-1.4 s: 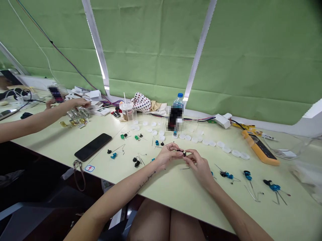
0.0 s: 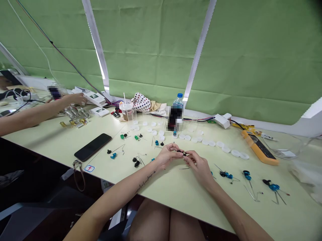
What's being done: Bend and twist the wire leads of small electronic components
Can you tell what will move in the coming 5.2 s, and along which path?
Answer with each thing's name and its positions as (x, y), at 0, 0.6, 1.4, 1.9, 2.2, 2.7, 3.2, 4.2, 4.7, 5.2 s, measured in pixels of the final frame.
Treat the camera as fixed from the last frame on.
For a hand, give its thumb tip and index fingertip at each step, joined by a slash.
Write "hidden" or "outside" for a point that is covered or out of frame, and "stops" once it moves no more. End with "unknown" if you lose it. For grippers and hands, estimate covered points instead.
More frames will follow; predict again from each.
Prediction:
left hand: (183, 155)/(178, 150) (182, 155)/(178, 150) (183, 155)/(179, 151) (183, 155)/(179, 151) (182, 155)/(179, 151) (182, 155)/(178, 150) (173, 141)/(178, 147) (176, 143)/(179, 147) (177, 145)/(179, 148) (178, 145)/(179, 148)

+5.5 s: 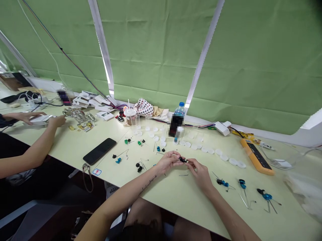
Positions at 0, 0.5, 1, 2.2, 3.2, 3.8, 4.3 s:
left hand: (179, 156)/(180, 156) (180, 156)/(179, 157) (179, 156)/(179, 156) (182, 163)/(180, 158) (181, 160)/(177, 155) (181, 164)/(178, 158) (182, 166)/(179, 159)

